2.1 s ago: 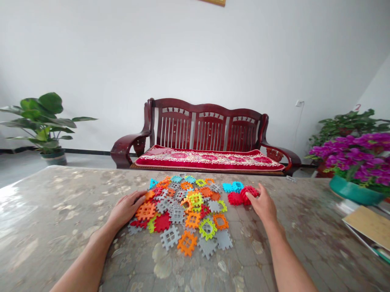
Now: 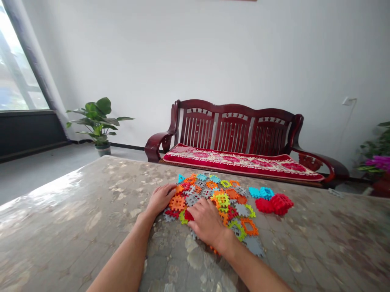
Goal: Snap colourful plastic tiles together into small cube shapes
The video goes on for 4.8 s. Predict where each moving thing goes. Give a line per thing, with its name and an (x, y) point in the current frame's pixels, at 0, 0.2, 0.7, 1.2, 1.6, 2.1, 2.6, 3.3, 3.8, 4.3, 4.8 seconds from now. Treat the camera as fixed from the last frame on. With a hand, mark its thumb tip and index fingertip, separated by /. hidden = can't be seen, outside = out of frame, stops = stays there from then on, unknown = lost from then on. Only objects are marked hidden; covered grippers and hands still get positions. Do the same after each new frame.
solid red square tile: (189, 215) (188, 213) (238, 207) (240, 208) (239, 208) (242, 205) (242, 206) (281, 197) hidden hidden hidden
right hand: (188, 224)/(190, 217) (190, 217)/(189, 216) (240, 201)/(231, 198) (242, 212)/(240, 195) (241, 214)/(236, 198) (242, 210)/(241, 199) (244, 212)/(241, 198) (265, 203)/(269, 193) (270, 208)/(256, 190) stops

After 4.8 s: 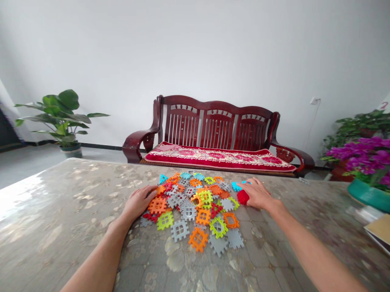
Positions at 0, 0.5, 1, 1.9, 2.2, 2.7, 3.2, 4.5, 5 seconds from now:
right hand: (250, 200)/(236, 186) (250, 201)/(238, 189) (246, 202)/(236, 188) (246, 201)/(234, 188) (236, 198)/(226, 187) (177, 208)/(180, 188) (187, 199)/(183, 186) (195, 197)/(193, 202) (185, 210)/(186, 207)

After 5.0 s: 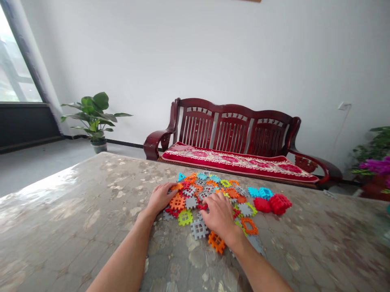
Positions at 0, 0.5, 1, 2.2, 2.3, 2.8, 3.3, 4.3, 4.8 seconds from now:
red cut-out tile: (203, 207) (211, 200) (232, 199) (284, 198) (284, 198) (282, 200) stops
right hand: (204, 209)/(204, 206) (214, 206)/(213, 207) (232, 205)/(231, 195) (285, 199)/(288, 195) (284, 200)/(287, 196) (278, 200)/(289, 194) (302, 204)/(291, 197) (279, 208)/(284, 199) (277, 208)/(281, 200)

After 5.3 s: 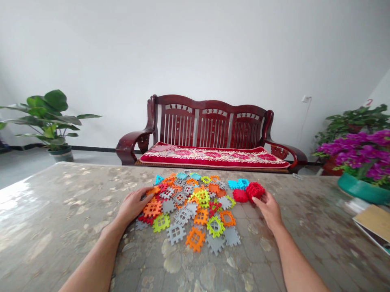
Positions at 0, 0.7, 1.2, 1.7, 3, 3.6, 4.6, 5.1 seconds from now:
red lattice tile: hidden hidden hidden (158, 197) (178, 191) (193, 205) (231, 186) (258, 187)
left hand: (153, 194)/(154, 189) (149, 193)/(153, 189) (154, 196)/(153, 200) (160, 200)/(157, 200) (178, 186)/(173, 189) (195, 199)/(190, 192) (177, 184)/(173, 178) (127, 190)/(126, 184)
right hand: (253, 196)/(259, 188) (252, 195)/(252, 189) (228, 206)/(220, 206) (226, 207)/(217, 206) (218, 204)/(212, 204) (200, 220)/(198, 197) (229, 193)/(231, 175) (258, 188)/(262, 177)

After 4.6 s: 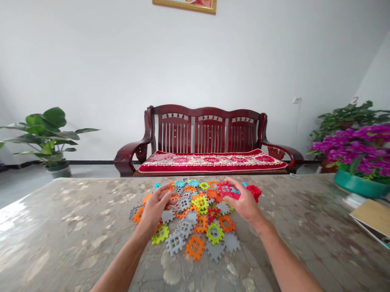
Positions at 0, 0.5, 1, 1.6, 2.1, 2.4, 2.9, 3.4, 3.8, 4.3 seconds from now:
red lattice tile: (226, 191) (255, 189) stops
left hand: (174, 192)/(170, 187) (125, 202)/(124, 196) (128, 201)/(126, 196) (129, 201)/(128, 197) (129, 201)/(129, 197) (129, 201)/(129, 197) (130, 200)/(132, 197) (148, 202)/(153, 196) (158, 204)/(163, 196) (158, 207)/(160, 200)
right hand: (226, 198)/(226, 180) (255, 190)/(258, 180) (256, 188)/(259, 179) (250, 189)/(258, 180) (250, 191)/(257, 181) (250, 191)/(257, 181) (254, 187)/(260, 180) (217, 206)/(213, 199) (218, 209)/(213, 203) (219, 209)/(213, 205)

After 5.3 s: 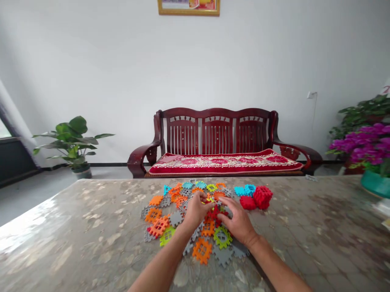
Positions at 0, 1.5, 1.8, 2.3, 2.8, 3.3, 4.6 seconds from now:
small red tile: (209, 204) (265, 188) (264, 190) stops
left hand: (214, 203)/(205, 199) (137, 207)/(135, 202) (138, 207)/(137, 202) (141, 206)/(141, 202) (151, 205)/(153, 202) (154, 210)/(159, 204) (152, 243)/(161, 223)
right hand: (220, 214)/(217, 200) (262, 188)/(271, 182) (260, 190)/(270, 183) (257, 187)/(263, 179) (221, 215)/(217, 208) (212, 226)/(205, 216) (213, 219)/(208, 217)

